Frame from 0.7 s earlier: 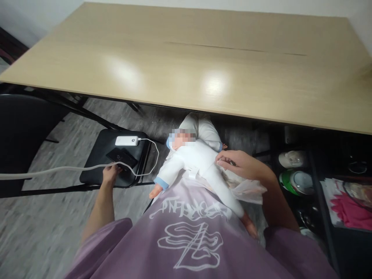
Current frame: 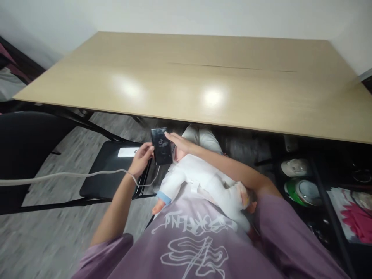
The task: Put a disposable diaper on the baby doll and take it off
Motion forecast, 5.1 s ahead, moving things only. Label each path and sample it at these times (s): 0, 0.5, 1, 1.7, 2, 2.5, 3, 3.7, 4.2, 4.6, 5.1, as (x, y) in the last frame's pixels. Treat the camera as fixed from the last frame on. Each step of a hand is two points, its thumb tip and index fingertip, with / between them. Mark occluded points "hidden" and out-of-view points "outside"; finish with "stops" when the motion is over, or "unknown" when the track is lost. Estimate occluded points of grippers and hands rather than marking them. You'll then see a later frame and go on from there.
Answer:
black smartphone: (162, 146) (171, 146) stops
left hand: (155, 147)/(154, 146) (163, 149)/(164, 148) (163, 150)/(165, 147) (163, 150)/(165, 147) (163, 150)/(165, 148) (174, 160)/(167, 146) (174, 159)/(166, 146) (164, 150)/(167, 146) (163, 152)/(170, 145) stops

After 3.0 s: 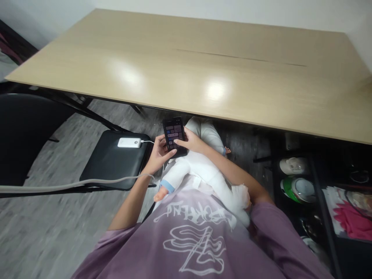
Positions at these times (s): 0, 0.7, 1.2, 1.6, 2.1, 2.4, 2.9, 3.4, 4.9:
left hand: (177, 151)/(168, 137) (166, 141)/(169, 138) (165, 143)/(172, 136) (166, 143)/(172, 136) (166, 143)/(172, 136) (167, 144)/(172, 136) (175, 153)/(172, 135) (176, 155)/(171, 134) (179, 157)/(171, 133)
right hand: (173, 142)/(174, 132) (181, 150)/(174, 136) (184, 153)/(176, 140) (185, 153)/(175, 139) (185, 154)/(175, 139) (185, 154)/(176, 139) (185, 154)/(176, 139) (184, 154)/(175, 138) (181, 141)/(178, 139)

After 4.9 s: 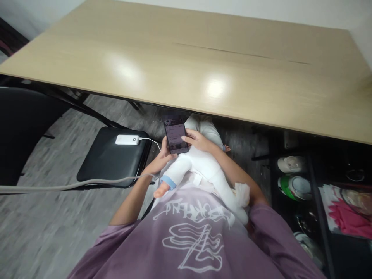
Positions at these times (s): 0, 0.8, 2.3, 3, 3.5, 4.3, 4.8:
black smartphone: (176, 135) (177, 134) (178, 134) (178, 134) (166, 129) (148, 132) (150, 134)
left hand: (178, 154)/(170, 130) (180, 157)/(175, 133) (182, 157)/(175, 133) (181, 156)/(175, 133) (162, 136)/(169, 128) (146, 135)/(149, 128) (155, 138)/(155, 134)
right hand: (181, 138)/(177, 136) (182, 129)/(186, 138) (181, 131)/(184, 139) (177, 138)/(178, 135) (180, 134)/(177, 135) (183, 130)/(179, 136) (183, 131)/(180, 137)

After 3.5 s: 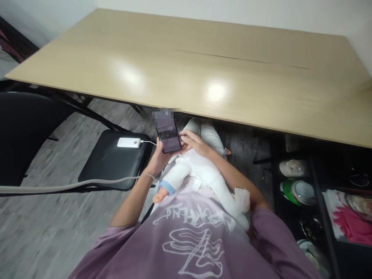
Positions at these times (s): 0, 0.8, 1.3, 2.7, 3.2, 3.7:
black smartphone: (167, 133) (149, 135) (151, 137) (156, 139) (154, 139) (149, 140)
left hand: (164, 139)/(170, 132) (147, 139)/(150, 131) (157, 141)/(157, 138) (154, 140)/(162, 138) (159, 142)/(161, 139) (153, 141)/(156, 141)

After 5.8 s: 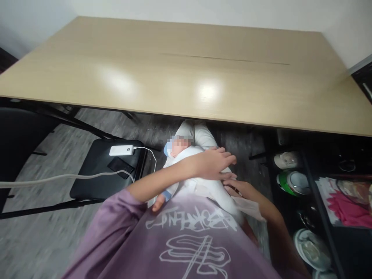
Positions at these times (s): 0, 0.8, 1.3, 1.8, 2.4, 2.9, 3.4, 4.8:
baby doll in white clothes: (193, 163) (191, 158) (186, 164) (186, 166) (190, 166) (200, 176) (218, 120) (212, 53)
white disposable diaper: (244, 205) hidden hidden (203, 138) (203, 131) stops
left hand: (231, 178)/(231, 171) (224, 169)/(222, 159) (226, 178)/(222, 167) (224, 190)/(228, 178) (196, 177)/(202, 169) (178, 181)/(172, 160) (191, 110)/(193, 97) (191, 47)/(182, 43)

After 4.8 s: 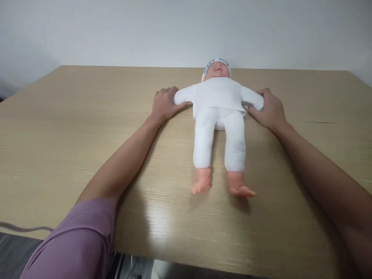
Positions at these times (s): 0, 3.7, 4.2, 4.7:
baby doll in white clothes: (219, 105) (230, 116) stops

